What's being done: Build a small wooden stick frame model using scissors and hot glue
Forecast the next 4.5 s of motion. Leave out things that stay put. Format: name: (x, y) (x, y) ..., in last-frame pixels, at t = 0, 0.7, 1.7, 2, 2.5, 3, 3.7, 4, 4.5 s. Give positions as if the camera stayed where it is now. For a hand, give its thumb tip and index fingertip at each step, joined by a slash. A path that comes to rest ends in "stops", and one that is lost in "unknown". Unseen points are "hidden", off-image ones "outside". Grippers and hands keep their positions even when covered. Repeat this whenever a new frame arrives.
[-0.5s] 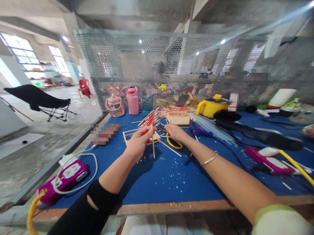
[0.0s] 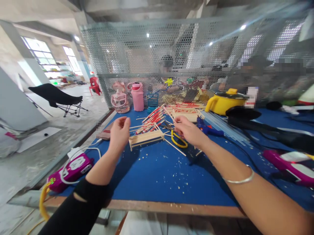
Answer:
wooden stick frame model: (146, 136) (147, 130) (159, 140) stops
trimmed wooden stick: (169, 114) (175, 128) (157, 143) (158, 142) (161, 143) stops
left hand: (133, 119)/(130, 120) (134, 129)/(129, 130) (148, 147)/(148, 143) (149, 144)/(149, 144) (149, 145)/(148, 146) (149, 147)/(148, 148) (148, 148)/(147, 150) (145, 147)/(145, 147) (146, 147)/(145, 147)
right hand: (173, 126)/(173, 127) (179, 132)/(183, 136) (171, 142)/(165, 141) (171, 141)/(165, 141) (178, 146)/(178, 141) (180, 147)/(181, 141) (177, 144)/(179, 145) (177, 144)/(179, 145) (178, 147)/(178, 145)

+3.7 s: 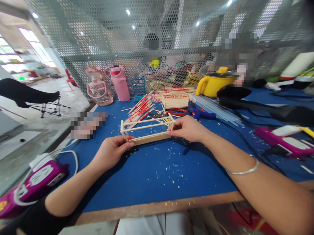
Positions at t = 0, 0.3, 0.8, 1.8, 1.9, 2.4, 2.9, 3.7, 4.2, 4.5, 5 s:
trimmed wooden stick: (150, 136) (151, 135) (150, 135) (161, 134) (156, 133) (135, 128) (104, 121) (124, 128) stops
blue hot glue gun: (199, 113) (199, 113) (199, 113) (199, 113) (199, 113) (198, 111) (228, 124) (195, 148) (194, 148) (195, 147) (197, 148)
left hand: (136, 143)/(135, 144) (132, 141)/(132, 141) (133, 141)/(133, 142) (154, 139)/(157, 132) (150, 137)/(154, 133) (150, 136)/(154, 133) (123, 129)/(119, 127) (133, 134)/(133, 134) stops
right hand: (169, 134)/(171, 134) (169, 133)/(171, 134) (170, 136)/(170, 134) (168, 135)/(169, 134) (176, 127)/(174, 124) (201, 114)/(200, 108) (218, 132)/(219, 136) (194, 155)/(192, 144) (191, 153)/(191, 142) (192, 153)/(191, 142) (196, 155)/(194, 143)

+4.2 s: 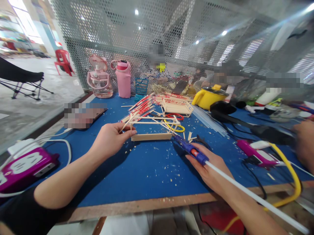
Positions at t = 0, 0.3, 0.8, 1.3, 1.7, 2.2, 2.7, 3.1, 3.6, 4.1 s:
wooden stick frame model: (152, 130) (152, 130) (152, 130) (153, 129) (153, 126) (152, 127) (153, 127) (154, 129) (157, 129) (145, 133)
trimmed wooden stick: (127, 123) (126, 124) (127, 124) (124, 120) (125, 119) (124, 120) (124, 121) (125, 121) (127, 125) (133, 128)
blue hot glue gun: (192, 150) (192, 150) (195, 151) (163, 147) (156, 136) (155, 136) (157, 136) (208, 137) (192, 119) (190, 114)
left hand: (136, 131)/(134, 131) (137, 131)/(134, 132) (137, 131)/(134, 131) (134, 123)/(132, 128) (134, 123)/(132, 127) (134, 123)/(132, 127) (134, 123)/(132, 128) (135, 125)/(134, 127) (138, 128)/(137, 128) (138, 130)/(136, 131)
right hand: (188, 154)/(188, 145) (189, 154)/(188, 145) (193, 157)/(192, 146) (163, 154)/(161, 146) (153, 143)/(151, 138) (152, 144)/(150, 139) (155, 143)/(153, 140) (210, 141)/(202, 131) (200, 122)/(192, 113) (165, 131)/(149, 126)

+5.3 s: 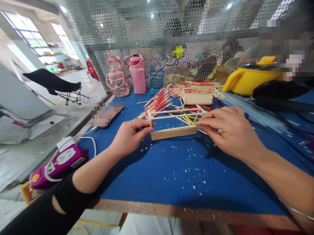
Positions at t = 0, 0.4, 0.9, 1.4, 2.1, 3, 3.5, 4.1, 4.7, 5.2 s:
wooden stick frame model: (174, 125) (174, 126) (173, 126) (173, 126) (174, 126) (183, 121) (197, 128) (192, 133) (192, 136) (192, 139)
left hand: (152, 129)/(154, 127) (153, 129)/(154, 128) (153, 129)/(154, 128) (153, 129)/(155, 128) (154, 128)/(154, 127) (168, 133)/(164, 136) (195, 115)/(191, 113) (195, 129)/(200, 122) (196, 129)/(199, 126) (194, 132)/(196, 126)
right hand: (199, 125)/(196, 126) (198, 125)/(195, 126) (198, 125)/(195, 126) (198, 125)/(195, 128) (222, 116)/(216, 112) (197, 117)/(192, 116) (209, 118)/(200, 113) (203, 124)/(195, 118) (202, 127)/(195, 120) (198, 128)/(194, 118)

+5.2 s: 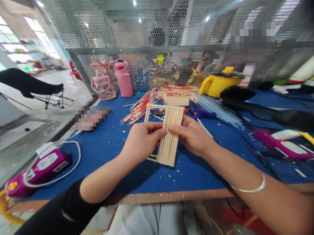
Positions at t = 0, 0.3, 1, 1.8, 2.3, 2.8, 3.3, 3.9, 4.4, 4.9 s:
wooden stick frame model: (166, 135) (168, 130) (168, 132) (168, 134) (167, 134) (167, 135) (167, 135) (164, 133) (159, 129) (145, 148)
left hand: (167, 130)/(170, 124) (165, 131)/(168, 122) (167, 132)/(172, 123) (167, 125)/(170, 119) (166, 123)/(169, 121) (166, 123)/(170, 121) (166, 124)/(171, 120) (145, 114)/(148, 116) (144, 120)/(146, 115) (137, 124)/(140, 122)
right hand: (168, 126)/(167, 118) (169, 126)/(171, 116) (169, 127)/(171, 117) (168, 130)/(169, 117) (167, 134)/(168, 120) (167, 133)/(167, 120) (167, 134)/(167, 120) (176, 118)/(173, 115) (176, 114)/(172, 125) (209, 121)/(198, 136)

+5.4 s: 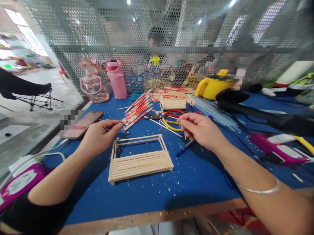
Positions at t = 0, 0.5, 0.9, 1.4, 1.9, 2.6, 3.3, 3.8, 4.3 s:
long wooden stick: (165, 128) (163, 128) (163, 125) (153, 148) (151, 151) (151, 150) (145, 152) (151, 148) (152, 148)
left hand: (122, 124)/(122, 123) (120, 126)/(118, 129) (110, 129)/(109, 133) (113, 134)/(113, 138) (116, 135)/(115, 139) (116, 136)/(117, 140) (117, 137)/(117, 141) (116, 136)/(110, 147) (120, 148)/(120, 130)
right hand: (182, 120)/(179, 122) (181, 134)/(183, 138) (185, 131)/(182, 129) (178, 144)/(178, 146) (177, 148)/(178, 151) (174, 148)/(175, 151) (171, 151)/(169, 152) (176, 144)/(178, 148) (175, 144)/(178, 147)

